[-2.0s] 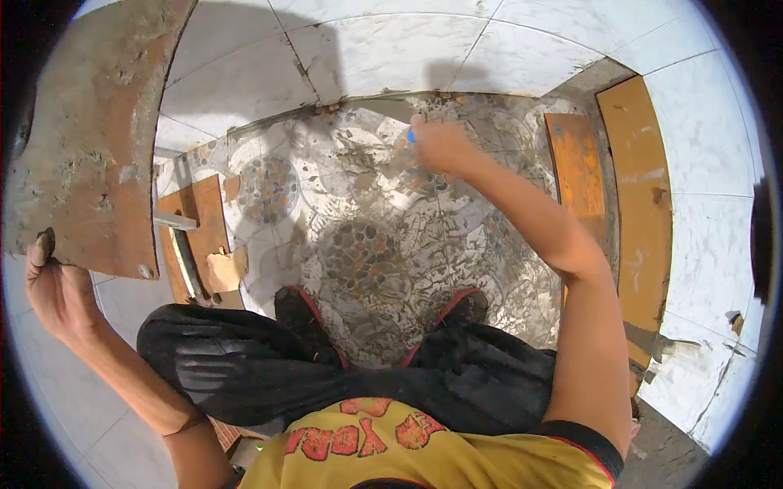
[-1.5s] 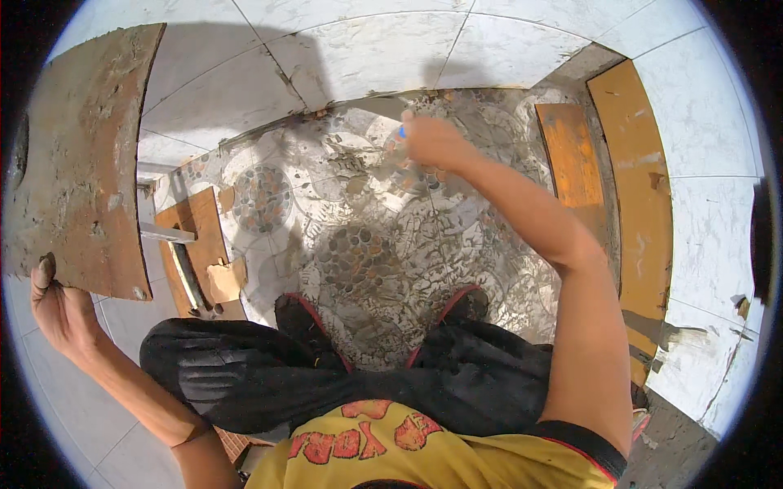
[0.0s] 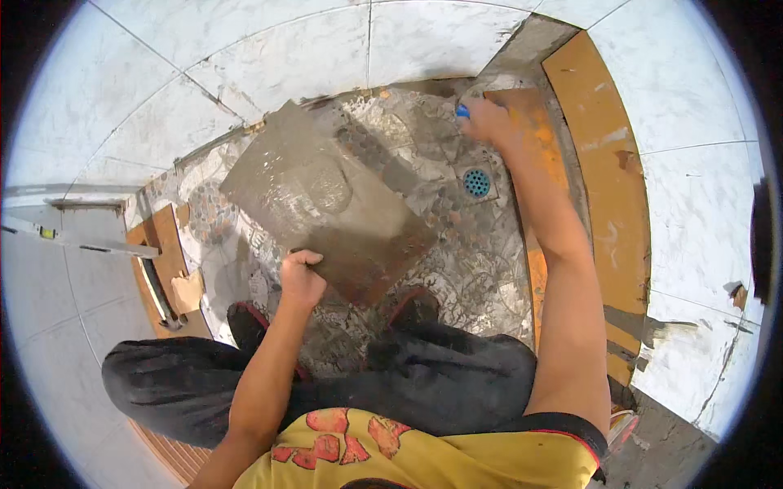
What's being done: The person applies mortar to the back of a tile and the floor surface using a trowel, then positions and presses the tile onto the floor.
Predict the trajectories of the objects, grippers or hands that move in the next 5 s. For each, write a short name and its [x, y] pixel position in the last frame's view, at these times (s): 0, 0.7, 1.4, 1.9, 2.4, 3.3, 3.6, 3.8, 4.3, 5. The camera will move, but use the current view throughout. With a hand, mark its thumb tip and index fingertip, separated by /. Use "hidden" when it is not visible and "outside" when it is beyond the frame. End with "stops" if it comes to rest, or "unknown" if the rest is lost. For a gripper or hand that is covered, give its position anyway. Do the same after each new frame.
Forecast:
mortar-covered rectangular board: [324, 203] [335, 180] [246, 199] [220, 233] [217, 234] [225, 233] [227, 233] [235, 230] [229, 229] [238, 226]
blue-handled trowel: [445, 89] [458, 151] [468, 97] [453, 82] [466, 83] [440, 89] [460, 91] [455, 92] [458, 83] [444, 87]
left hand: [312, 252]/[322, 236] [326, 234]/[321, 220] [241, 269]/[230, 236] [212, 301]/[205, 285] [213, 295]/[204, 273] [220, 302]/[207, 271] [221, 300]/[207, 266] [223, 296]/[218, 286] [224, 294]/[212, 267] [229, 291]/[214, 256]
right hand: [463, 114]/[471, 107] [490, 198]/[491, 170] [487, 127]/[488, 106] [472, 98]/[469, 81] [489, 100]/[493, 92] [464, 112]/[469, 104] [481, 115]/[484, 107] [474, 119]/[479, 110] [486, 93]/[489, 85] [467, 100]/[473, 95]

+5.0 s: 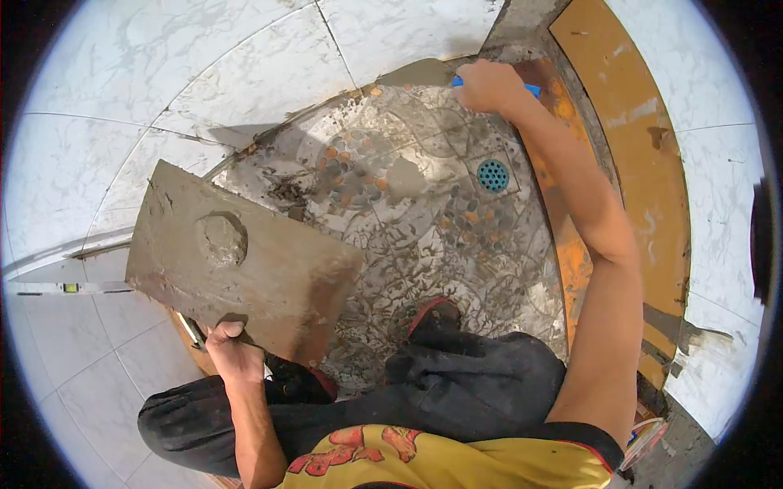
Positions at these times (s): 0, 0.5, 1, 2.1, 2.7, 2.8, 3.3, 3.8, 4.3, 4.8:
mortar-covered rectangular board: [239, 262] [239, 259] [291, 209] [148, 265] [102, 322] [103, 319] [106, 314] [107, 316] [97, 315] [151, 285]
blue-handled trowel: [439, 73] [437, 77] [476, 67] [499, 72] [494, 59] [486, 61] [466, 65] [456, 68] [482, 57] [470, 63]
left hand: [238, 328]/[221, 293] [238, 329]/[225, 297] [300, 273]/[294, 249] [141, 343]/[136, 322] [107, 378]/[101, 362] [106, 377]/[101, 360] [104, 372]/[104, 353] [108, 378]/[102, 352] [105, 371]/[99, 342] [148, 359]/[144, 340]
right hand: [468, 84]/[474, 77] [464, 99]/[470, 90] [516, 124]/[522, 103] [521, 98]/[520, 76] [515, 76]/[514, 60] [510, 80]/[506, 65] [491, 80]/[488, 66] [483, 82]/[489, 72] [505, 67]/[514, 61] [494, 82]/[500, 73]

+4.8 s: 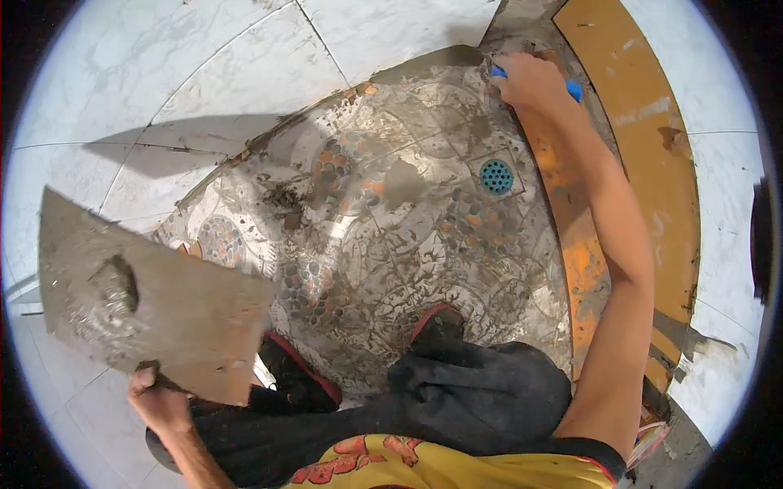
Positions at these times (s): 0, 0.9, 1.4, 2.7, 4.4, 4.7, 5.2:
mortar-covered rectangular board: [149, 303] [364, 238] [365, 239] [344, 206] [278, 245] [292, 244] [345, 218]
blue-handled trowel: [470, 57] [445, 67] [460, 78] [481, 107] [425, 81] [374, 101] [444, 208]
left hand: [151, 377]/[146, 358] [360, 289]/[356, 255] [361, 289]/[354, 257] [329, 248]/[339, 225] [266, 287]/[268, 267] [274, 281]/[278, 266] [298, 250]/[312, 228]
right hand: [496, 78]/[502, 67] [465, 93]/[475, 85] [484, 107]/[487, 97] [492, 130]/[498, 143] [427, 92]/[419, 99] [380, 119]/[375, 128] [503, 232]/[487, 194]

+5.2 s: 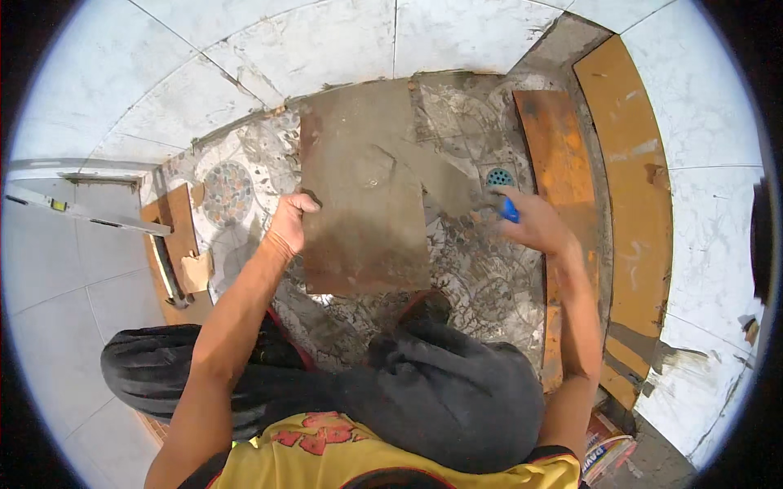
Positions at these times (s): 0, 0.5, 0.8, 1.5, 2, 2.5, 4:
mortar-covered rectangular board: [363, 186] [376, 144] [378, 145] [315, 139] [278, 164] [280, 169] [288, 173]
blue-handled trowel: [456, 193] [487, 217] [485, 203] [488, 122] [466, 81] stops
left hand: [313, 205]/[329, 190] [347, 183]/[352, 158] [347, 194]/[355, 164] [276, 192]/[286, 170] [245, 225]/[247, 214] [243, 225]/[245, 213] [252, 227]/[254, 215]
right hand: [505, 222]/[495, 189] [493, 259]/[491, 243] [495, 246]/[496, 248] [475, 158]/[471, 158] [439, 95]/[436, 107] [451, 95]/[447, 105] [461, 98]/[459, 107]

